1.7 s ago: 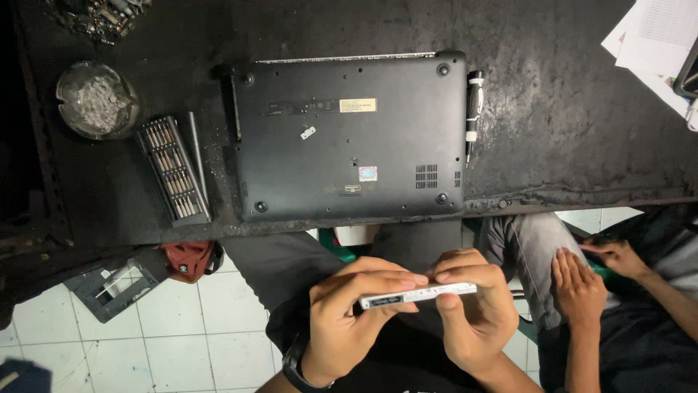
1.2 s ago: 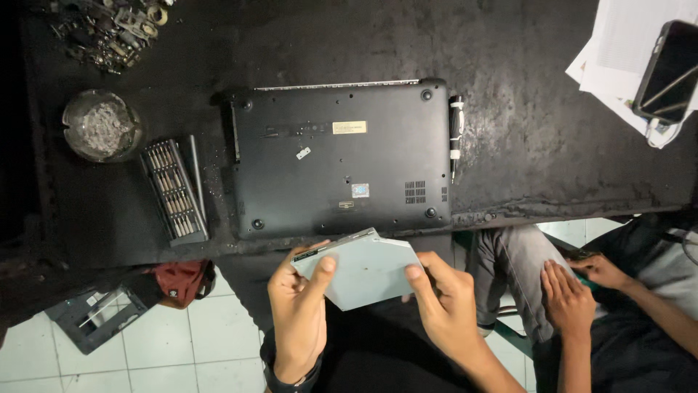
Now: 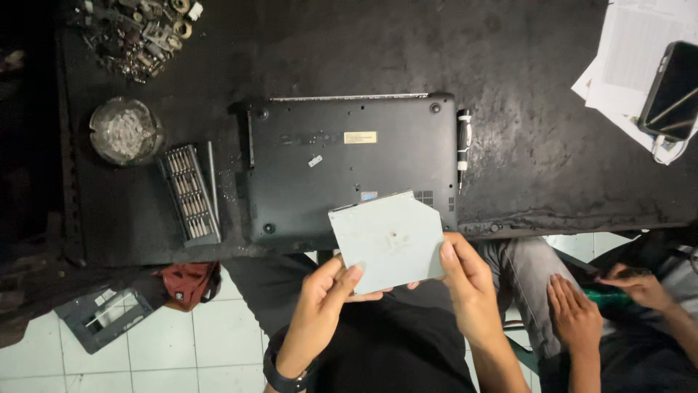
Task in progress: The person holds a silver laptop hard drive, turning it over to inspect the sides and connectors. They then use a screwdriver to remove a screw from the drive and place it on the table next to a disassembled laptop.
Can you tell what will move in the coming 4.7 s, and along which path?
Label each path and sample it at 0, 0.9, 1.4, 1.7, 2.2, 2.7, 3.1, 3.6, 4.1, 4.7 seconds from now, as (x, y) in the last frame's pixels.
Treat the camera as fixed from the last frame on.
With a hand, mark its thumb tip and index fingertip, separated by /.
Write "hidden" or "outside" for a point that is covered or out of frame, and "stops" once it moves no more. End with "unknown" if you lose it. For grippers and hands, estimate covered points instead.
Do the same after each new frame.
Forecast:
silver slim laptop drive: (388, 242) (404, 243) (367, 286) (348, 286) (354, 300) (361, 305) (358, 308) (355, 311) (351, 304) (393, 271)
left hand: (360, 270)/(374, 261) (369, 293)/(375, 262) (385, 368)/(315, 221) (376, 325)/(330, 228) (400, 358)/(348, 245) (408, 366)/(348, 256) (407, 368)/(343, 257) (409, 371)/(338, 260) (393, 362)/(329, 261) (357, 312)/(328, 241)
right hand: (444, 248)/(423, 248) (442, 256)/(425, 235) (395, 284)/(370, 275) (403, 294)/(404, 308) (391, 362)/(377, 325) (398, 357)/(396, 331) (399, 363)/(391, 339) (402, 361)/(390, 341) (409, 344)/(392, 337) (433, 277)/(436, 262)

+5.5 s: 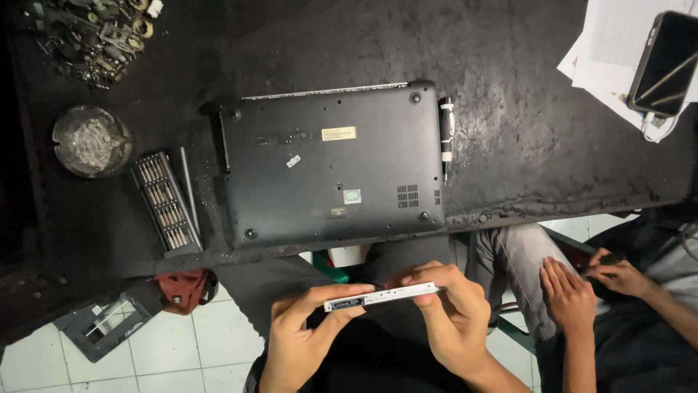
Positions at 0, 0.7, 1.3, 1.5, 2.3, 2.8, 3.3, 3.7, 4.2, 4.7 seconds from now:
silver slim laptop drive: (380, 297) (381, 305) (381, 322) (379, 334) (365, 312) (350, 310) (369, 296) (389, 273) (419, 289) (411, 286)
left hand: (361, 309)/(357, 292) (377, 314)/(368, 299) (386, 329)/(381, 300) (380, 334)/(378, 313) (348, 335)/(369, 288) (336, 343)/(370, 272) (328, 317)/(358, 313) (365, 319)/(373, 270) (404, 343)/(391, 292) (386, 332)/(380, 275)
right hand: (420, 292)/(408, 287) (417, 305)/(409, 291) (420, 308)/(410, 299) (416, 320)/(406, 298) (366, 313)/(400, 270) (343, 323)/(359, 242) (379, 281)/(383, 249) (400, 264)/(391, 256) (407, 267)/(410, 257) (419, 271)/(405, 266)

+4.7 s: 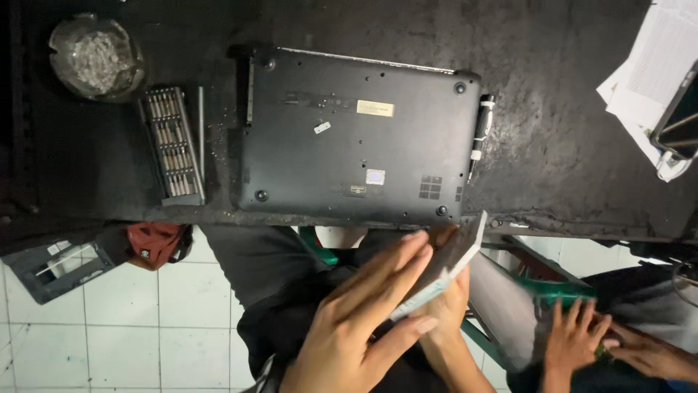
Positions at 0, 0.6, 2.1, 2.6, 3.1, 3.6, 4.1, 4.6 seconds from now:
silver slim laptop drive: (444, 274) (446, 271) (462, 302) (469, 325) (452, 308) (448, 300) (461, 297) (418, 327)
left hand: (426, 316)/(433, 256) (416, 300)/(437, 264) (419, 325)/(444, 294) (415, 340)/(439, 316) (422, 322)/(430, 296) (437, 322)/(435, 285) (442, 326)/(447, 285) (424, 364)/(420, 316)
right hand: (443, 260)/(428, 253) (447, 265)/(432, 259) (468, 290)/(460, 275) (463, 290)/(464, 302) (457, 301)/(452, 289) (465, 297)/(460, 258) (471, 289)/(449, 274) (447, 351)/(444, 308)

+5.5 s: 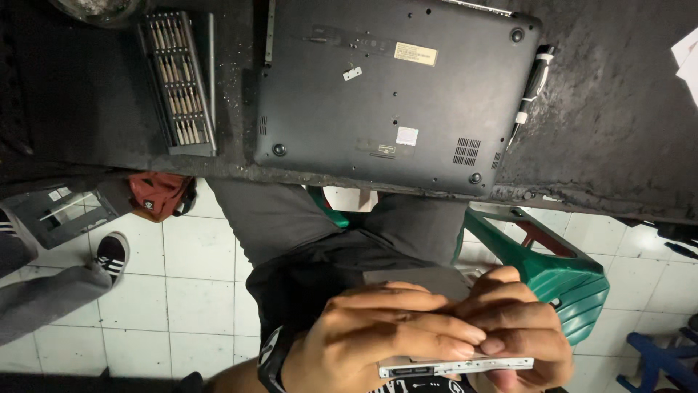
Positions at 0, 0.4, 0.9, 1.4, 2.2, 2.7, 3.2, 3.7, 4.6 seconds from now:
silver slim laptop drive: (447, 344) (393, 286) (376, 314) (375, 324) (376, 318) (420, 246) (472, 275) (449, 185) (479, 133)
black and white screwdriver: (531, 91) (531, 91) (531, 91) (531, 91) (531, 91) (531, 91) (543, 86) (619, 68) (690, 280)
left hand: outside/(461, 350) (361, 305)/(415, 246) (339, 259)/(404, 295) (351, 266)/(410, 261) (371, 285)/(375, 274) (411, 264)/(415, 240) (438, 281)/(470, 281) (434, 202)/(441, 188) (418, 165)/(464, 145)
right hand: (500, 371)/(489, 343) (434, 263)/(423, 263) (375, 316)/(395, 261) (367, 347)/(391, 271) (367, 333)/(377, 268) (562, 100)/(570, 98) (554, 92)/(540, 82) (612, 87)/(621, 70) (688, 273)/(671, 247)

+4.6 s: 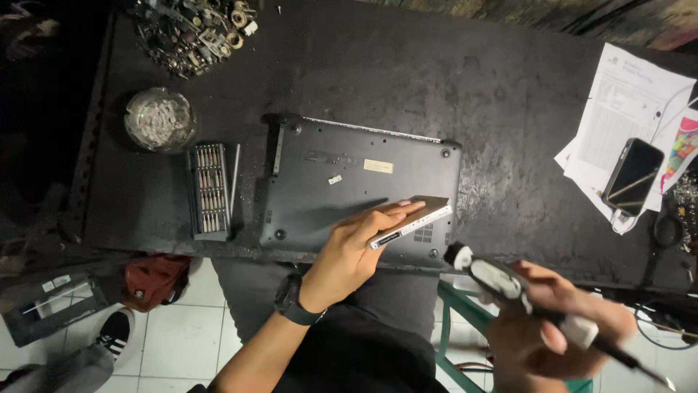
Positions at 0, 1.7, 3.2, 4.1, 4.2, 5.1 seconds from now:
silver slim laptop drive: (412, 221) (413, 273) (432, 314) (439, 328) (438, 327) (433, 330)
black and white screwdriver: (540, 306) hidden (476, 185) stops
left hand: (378, 243)/(401, 228) (402, 291)/(415, 282) (419, 328)/(448, 321) (426, 342)/(460, 327) (428, 342)/(468, 325) (437, 363)/(454, 358)

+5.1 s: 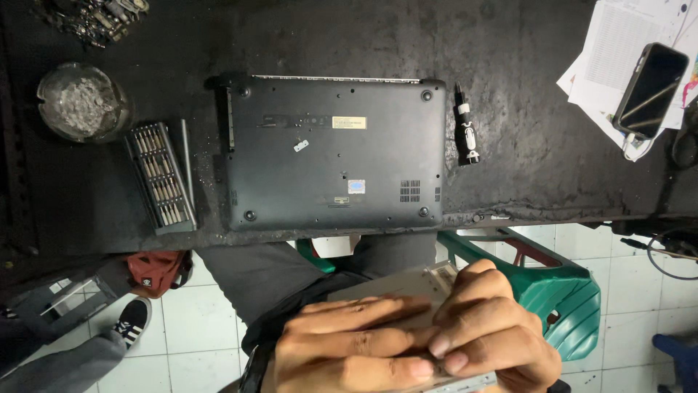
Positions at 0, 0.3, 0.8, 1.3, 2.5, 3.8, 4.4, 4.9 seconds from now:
silver slim laptop drive: (406, 330) (401, 331) (402, 327) (361, 279) (385, 257) (399, 277) (401, 276) (353, 289)
left hand: (409, 377)/(429, 369) (404, 378)/(424, 372) (405, 372)/(418, 367) (366, 275)/(351, 263) (353, 261)/(362, 239) (352, 271)/(327, 282) (377, 283)/(354, 260) (337, 274)/(331, 252)
right hand: (476, 368)/(451, 365) (444, 368)/(451, 370) (448, 368)/(442, 366) (408, 266)/(407, 260) (446, 225)/(436, 252) (458, 248)/(436, 245) (428, 261)/(434, 273) (384, 268)/(376, 242)

